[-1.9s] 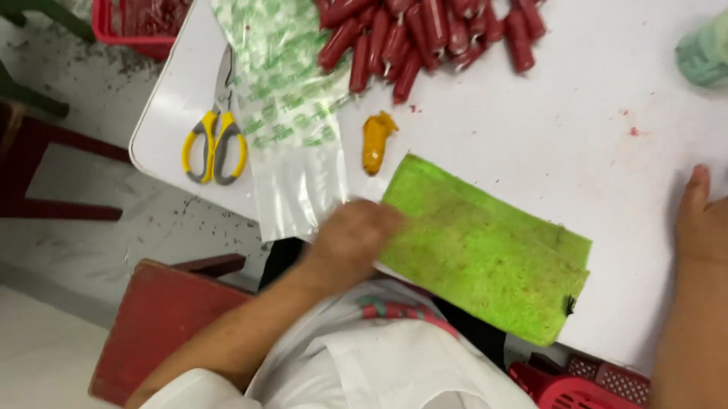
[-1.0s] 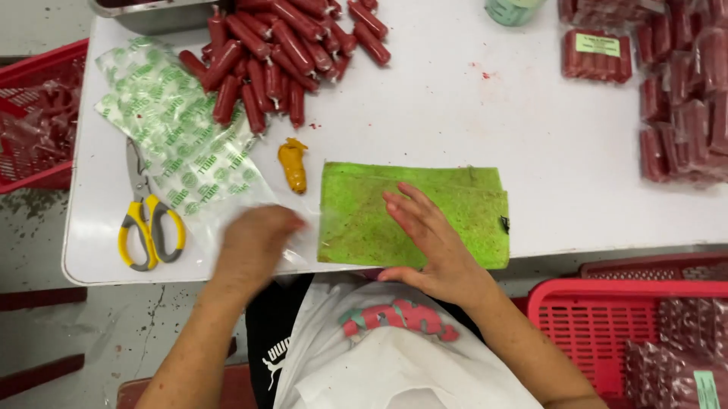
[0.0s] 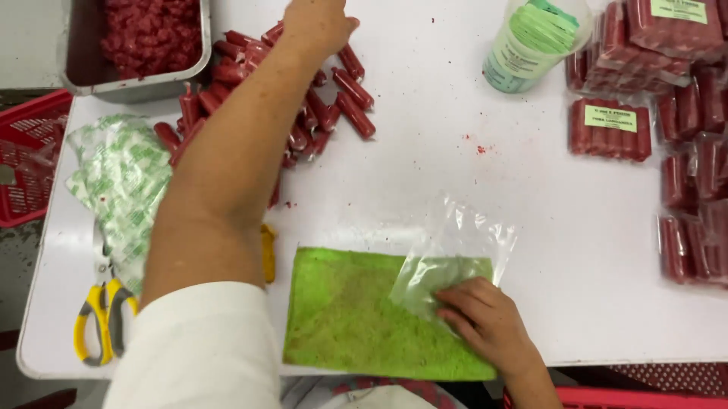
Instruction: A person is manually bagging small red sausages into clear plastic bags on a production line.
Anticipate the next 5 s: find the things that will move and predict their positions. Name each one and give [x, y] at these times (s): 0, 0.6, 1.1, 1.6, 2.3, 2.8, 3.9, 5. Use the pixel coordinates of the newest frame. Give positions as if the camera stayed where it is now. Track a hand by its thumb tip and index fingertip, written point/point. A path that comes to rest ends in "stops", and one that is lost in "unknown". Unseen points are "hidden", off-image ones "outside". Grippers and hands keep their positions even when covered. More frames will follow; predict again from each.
clear plastic bag: [455, 259] [456, 254] [460, 252] [462, 250] [462, 261] [463, 265] [468, 261] [442, 276]
bunch of red sausages: hidden hidden hidden hidden [361, 247] [392, 301] [384, 317] [407, 365]
pile of red sausages: [273, 97] [267, 122] [291, 143] [278, 188] stops
left hand: [358, 22]/[338, 18] [382, 89]/[366, 79] [353, 139]/[355, 101] [387, 221]/[377, 210] [362, 251]/[364, 220] [411, 320]/[411, 294] [352, 276]/[336, 261] [398, 375]/[410, 328]
right hand: [440, 311]/[437, 294] [441, 304]/[436, 294] [435, 309]/[431, 294] [440, 304]/[437, 298] [463, 311]/[440, 310] [450, 318]/[441, 307] [453, 322]/[440, 311] [410, 349]/[407, 300]

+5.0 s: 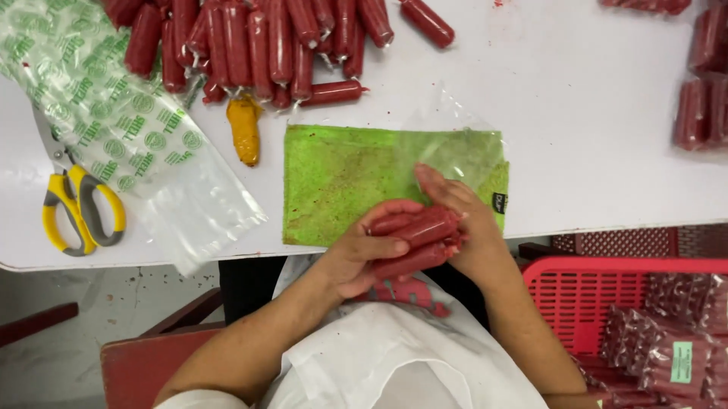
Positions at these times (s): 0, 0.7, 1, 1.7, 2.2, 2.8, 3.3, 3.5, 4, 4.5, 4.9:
clear plastic bag: [453, 148] [467, 177] [476, 183] [436, 183] [412, 179] [401, 177] [396, 178] [401, 180] [430, 167] [440, 163] [426, 162]
bunch of red sausages: [414, 241] [402, 192] [401, 212] [447, 183] [423, 182] [414, 180] [414, 180] [413, 179] [442, 165] [454, 156] [436, 141]
small red sausage: [333, 92] [333, 92] [333, 92] [333, 92] [333, 92] [336, 93] [297, 219] [380, 197] [438, 162] [437, 148] [437, 138]
left hand: [407, 248]/[416, 206] [425, 215]/[416, 172] [419, 237]/[418, 180] [416, 191]/[436, 191] [410, 202]/[396, 192] [304, 109]/[307, 105] [299, 230]/[299, 205] [370, 211]/[372, 199] [403, 191]/[405, 191] [380, 198]/[372, 198] [365, 218]/[363, 217]
right hand: [416, 227]/[414, 175] [420, 217]/[418, 169] [408, 234]/[412, 177] [428, 246]/[415, 234] [452, 199]/[448, 180] [442, 194]/[450, 179] [448, 196]/[458, 168] [445, 196]/[459, 159] [486, 135]/[447, 96] [403, 196]/[398, 164] [398, 168]/[392, 158]

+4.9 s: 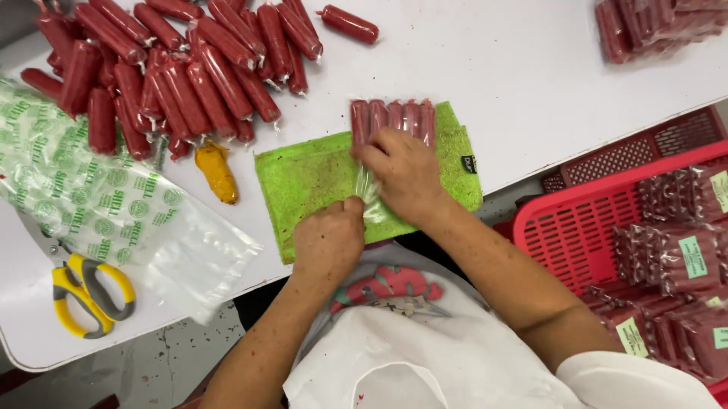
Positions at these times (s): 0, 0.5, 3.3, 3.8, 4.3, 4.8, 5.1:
clear plastic bag: [392, 148] [414, 157] [377, 185] [383, 182] [387, 188] [391, 188] [383, 195]
bunch of red sausages: [394, 125] [419, 145] [402, 180] [406, 179] [406, 184] [404, 185] [408, 194]
small red sausage: [394, 123] hidden [401, 181] hidden hidden hidden hidden
pale green paper label: hidden hidden hidden hidden [390, 180] [436, 163] [426, 177]
left hand: [353, 215]/[351, 215] [406, 171]/[423, 154] [294, 236]/[286, 224] [326, 179]/[325, 173] [377, 193]/[366, 197] [376, 189]/[384, 186] [362, 234]/[355, 226]
right hand: [367, 160]/[358, 154] [421, 229]/[403, 211] unknown

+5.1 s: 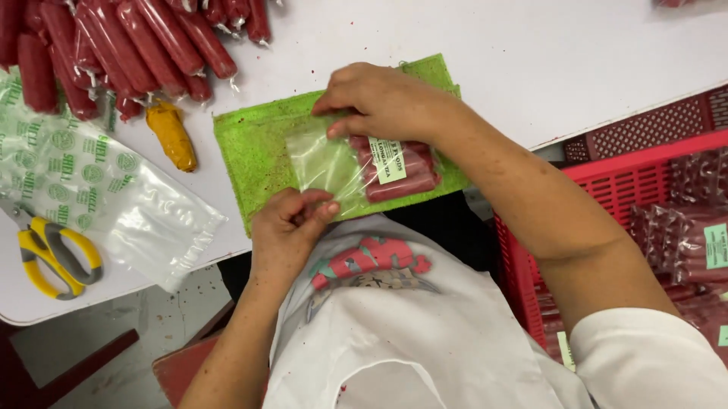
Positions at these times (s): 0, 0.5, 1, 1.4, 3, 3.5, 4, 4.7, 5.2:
clear plastic bag: [364, 165] [335, 156] [395, 157] [425, 159] hidden outside outside outside hidden
clear plastic bag: hidden hidden hidden hidden [128, 227] [233, 280] [391, 40] [386, 80] [407, 76]
bunch of red sausages: [398, 162] [336, 150] [383, 174] [407, 168] hidden hidden hidden hidden hidden
pale green paper label: [388, 157] hidden hidden hidden hidden outside outside hidden hidden
bunch of red sausages: hidden hidden hidden hidden hidden hidden hidden [215, 82] [295, 146]
left hand: [336, 208]/[330, 198] [331, 209]/[297, 117] [373, 185]/[337, 145] [403, 179]/[418, 141] [196, 208]/[173, 193] [192, 267]/[215, 231] [318, 129]/[303, 90] [247, 116]/[229, 73] [200, 54]/outside
right hand: [331, 125]/[318, 113] [433, 157]/[428, 144] [457, 144]/[493, 77] [434, 190]/[535, 80] [409, 66]/[406, 28] [241, 267]/[186, 175] [394, 98]/[465, 12] [376, 142]/[378, 135] [390, 136]/[384, 142]

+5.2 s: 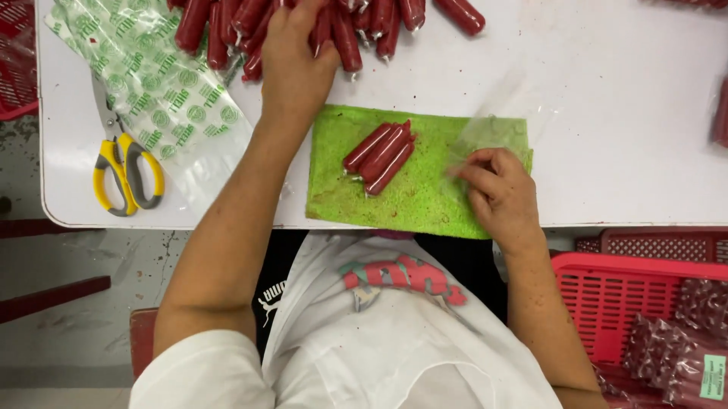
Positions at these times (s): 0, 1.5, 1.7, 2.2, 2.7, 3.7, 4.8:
clear plastic bag: [500, 131] [521, 139] [525, 148] [506, 155] [454, 146] [426, 151] [438, 158]
bunch of red sausages: [380, 156] [440, 196] [441, 187] [455, 177] [475, 144] [446, 140] [454, 144]
left hand: [340, 56]/[327, 0] [435, 216]/[446, 177] [443, 212]/[449, 174] [450, 215]/[458, 149] [436, 179]/[458, 119] [348, 52]/outside [292, 194]/[279, 175]
right hand: [466, 175]/[459, 178] [468, 201]/[465, 144] [470, 201]/[466, 147] [444, 205]/[442, 154] [428, 203]/[423, 184] [470, 152]/[487, 109] [411, 195]/[419, 183]

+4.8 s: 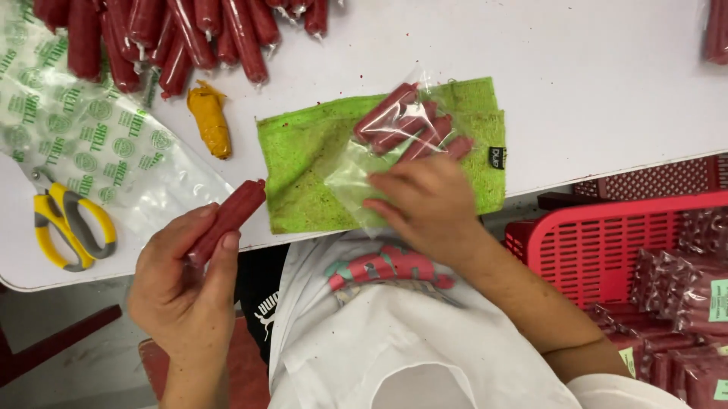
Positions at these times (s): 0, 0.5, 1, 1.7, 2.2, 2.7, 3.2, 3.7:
clear plastic bag: [396, 148] [389, 148] [420, 123] [433, 118] [413, 132] [434, 148] [399, 158] [402, 148]
bunch of red sausages: [412, 127] [402, 132] [433, 113] [445, 98] [417, 106] [443, 131] [443, 154] [441, 148]
small red sausage: [227, 222] [369, 178] [430, 119] [453, 95] [418, 103] [445, 130] hidden hidden
left hand: [233, 231]/[212, 215] [370, 193]/[362, 170] [386, 175]/[421, 133] [367, 144]/[350, 140] [374, 209]/[363, 212] [439, 166]/[440, 147] [366, 218]/[309, 150] [355, 180]/[370, 174]
right hand: [375, 195]/[380, 180] [395, 180]/[396, 157] [494, 71]/[448, 20] [407, 188]/[400, 118] [386, 146]/[377, 130] [409, 238]/[397, 226] [428, 144]/[424, 97] [408, 186]/[424, 115]

